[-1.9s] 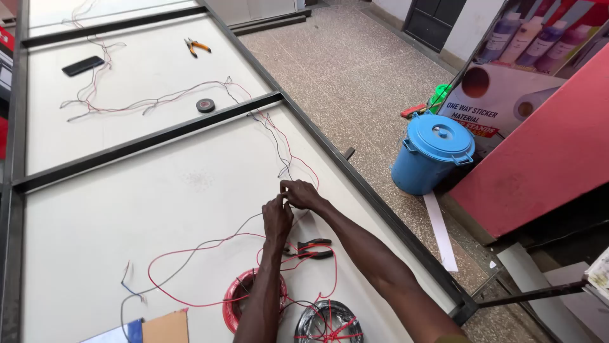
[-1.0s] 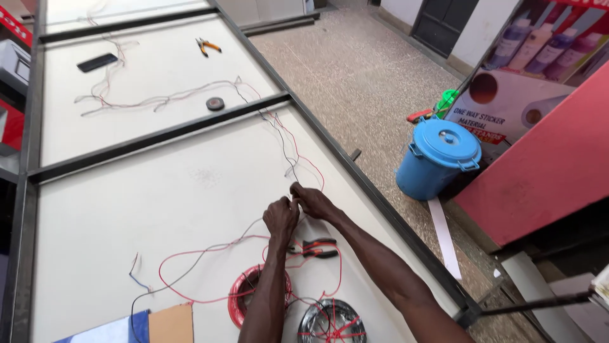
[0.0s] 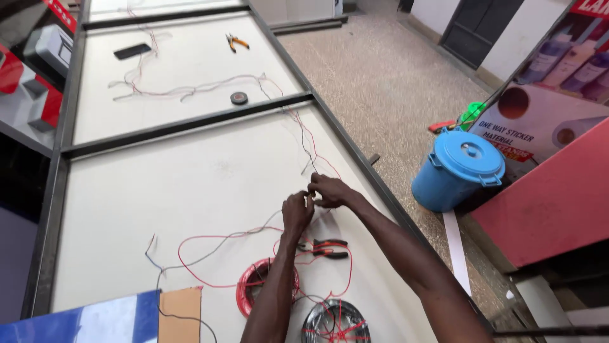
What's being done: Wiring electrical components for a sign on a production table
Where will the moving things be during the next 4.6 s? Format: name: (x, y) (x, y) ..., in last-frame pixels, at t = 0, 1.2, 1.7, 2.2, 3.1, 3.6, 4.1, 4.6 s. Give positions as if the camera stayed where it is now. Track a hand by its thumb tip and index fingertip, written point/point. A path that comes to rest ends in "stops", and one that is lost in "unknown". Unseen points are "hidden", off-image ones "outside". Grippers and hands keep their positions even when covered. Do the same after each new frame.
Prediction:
black wire: (257, 230) (266, 230) (270, 226) (265, 241) (261, 223) (263, 230) (261, 237) (265, 229)
right hand: (315, 203)/(314, 196) (321, 201)/(317, 199) (315, 197)/(309, 196) (318, 198)/(328, 189) (320, 196)/(309, 189) (313, 188)/(309, 176) (312, 196)/(310, 190) (323, 194)/(317, 196)

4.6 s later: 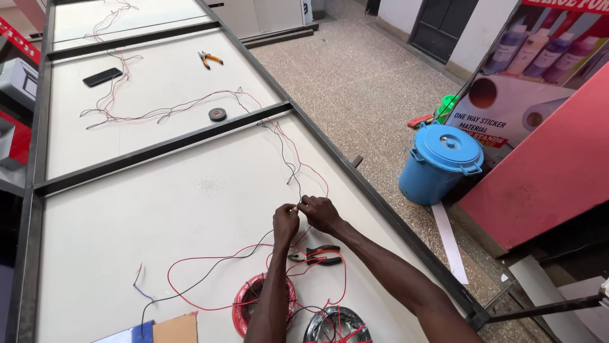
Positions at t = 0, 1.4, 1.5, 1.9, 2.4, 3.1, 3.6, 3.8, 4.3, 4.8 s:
black wire: (252, 250) (249, 254) (249, 256) (243, 261) (238, 262) (239, 248) (244, 255) (246, 254) (249, 245) (241, 251)
left hand: (295, 206)/(297, 206) (291, 213)/(293, 213) (292, 207)/(296, 213) (293, 211)/(296, 211) (293, 213)/(297, 216) (293, 217)/(292, 214) (294, 214)/(294, 214) (295, 215)/(293, 216) (300, 221)/(304, 212) (298, 216)/(296, 214)
right hand: (307, 206)/(301, 209) (301, 213)/(289, 209) (296, 214)/(292, 213) (298, 210)/(294, 213) (298, 209)/(288, 212) (292, 209)/(291, 210) (299, 211)/(296, 206) (299, 212)/(296, 212) (300, 215)/(300, 218) (303, 210)/(299, 212)

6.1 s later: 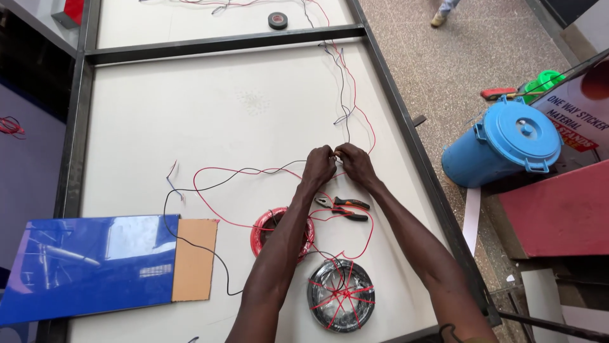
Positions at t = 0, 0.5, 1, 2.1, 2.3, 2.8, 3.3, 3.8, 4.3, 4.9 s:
black wire: (274, 171) (274, 172) (272, 173) (243, 174) (243, 174) (239, 162) stops
red wire: (214, 169) (214, 169) (214, 169) (219, 166) (224, 167) (216, 158) (289, 201) (279, 205) (256, 210) (273, 206)
left hand: (333, 157)/(332, 155) (336, 156)/(334, 155) (332, 157)/(331, 155) (290, 166)/(291, 162) (289, 163)/(291, 159) (285, 173)/(289, 165) (278, 191)/(282, 186) (246, 197)/(253, 193) (235, 213)/(238, 211) (265, 221)/(267, 217)
right hand: (337, 151)/(334, 151) (334, 155)/(336, 157) (336, 154)/(337, 152) (342, 147)/(335, 133) (336, 165)/(333, 151) (330, 218)/(323, 213) (340, 253)/(333, 231) (325, 220)/(315, 219) (269, 227)/(261, 224) (270, 226)/(262, 221)

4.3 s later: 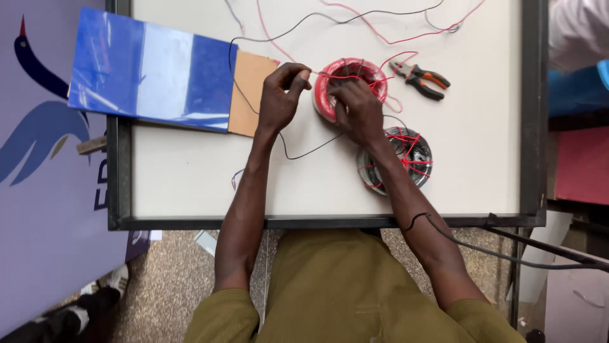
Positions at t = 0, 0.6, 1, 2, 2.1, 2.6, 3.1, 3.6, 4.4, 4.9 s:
blue sheet on cardboard backing: (167, 74) (167, 74) (167, 74) (167, 74) (167, 74) (174, 69) (109, 59) (212, 107) outside outside
red wire: (328, 75) (343, 77) (383, 98) outside stops
left hand: (306, 71)/(310, 70) (338, 90)/(339, 87) (333, 88)/(328, 100) (232, 89)/(242, 85) (205, 101)/(214, 100) (168, 82)/(181, 93) (111, 85)/(98, 79) (170, 133)/(168, 119) outside/(415, 330) outside
right hand: (338, 99)/(330, 93) (339, 99)/(331, 91) (336, 99)/(337, 97) (250, 134)/(255, 106) (230, 135)/(236, 107) (255, 102)/(280, 91) (202, 123)/(196, 118) (281, 214)/(281, 183) outside outside

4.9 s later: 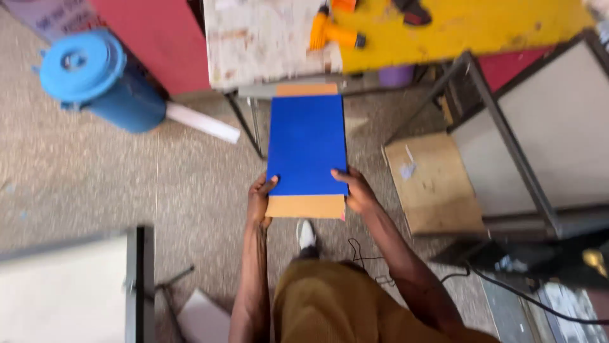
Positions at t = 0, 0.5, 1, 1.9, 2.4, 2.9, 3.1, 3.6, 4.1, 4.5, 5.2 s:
blue sheet on cardboard backing: (307, 148) (356, 16) outside hidden hidden hidden hidden hidden hidden hidden hidden
left hand: (279, 173)/(278, 163) (294, 78)/(292, 78) (307, 64)/(304, 70) (226, 238)/(225, 233) outside outside outside outside outside outside outside
right hand: (327, 168)/(327, 162) (366, 48)/(366, 49) (363, 46)/(378, 34) (225, 221)/(240, 208) outside outside outside outside outside outside outside

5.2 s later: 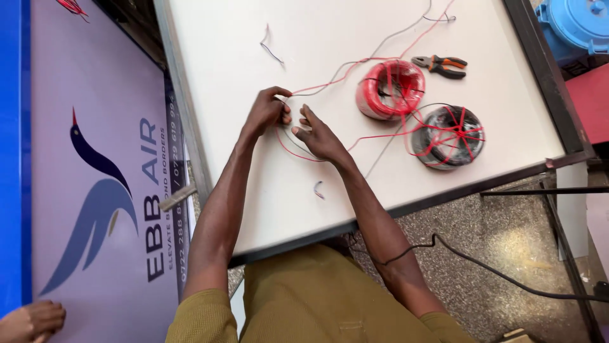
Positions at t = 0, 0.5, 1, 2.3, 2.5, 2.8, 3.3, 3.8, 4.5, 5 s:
black wire: (303, 94) (292, 119) (286, 126) (283, 115) (273, 111) (274, 112) (263, 48) (298, 25) (277, 26) (278, 24)
red wire: (303, 90) (291, 119) (283, 127) (280, 126) (270, 127) (267, 121) (270, 33) (265, 53) (291, 17) (312, 25)
left hand: (280, 106)/(291, 94) (288, 96)/(301, 93) (294, 93)/(301, 98) (264, 89)/(276, 92) (253, 86)/(266, 86) (259, 91)/(267, 92) (276, 54)/(283, 54) (289, 37)/(295, 37) (308, 6)/(321, 16) (311, 5)/(315, 25)
right hand: (293, 130)/(305, 107) (294, 139)/(305, 120) (285, 158)/(285, 154) (221, 105)/(242, 108) (208, 104)/(222, 93) (170, 95)/(197, 102) (250, 60)/(255, 60) (262, 46)/(275, 46) (291, 39)/(289, 40) (304, 36)/(302, 33)

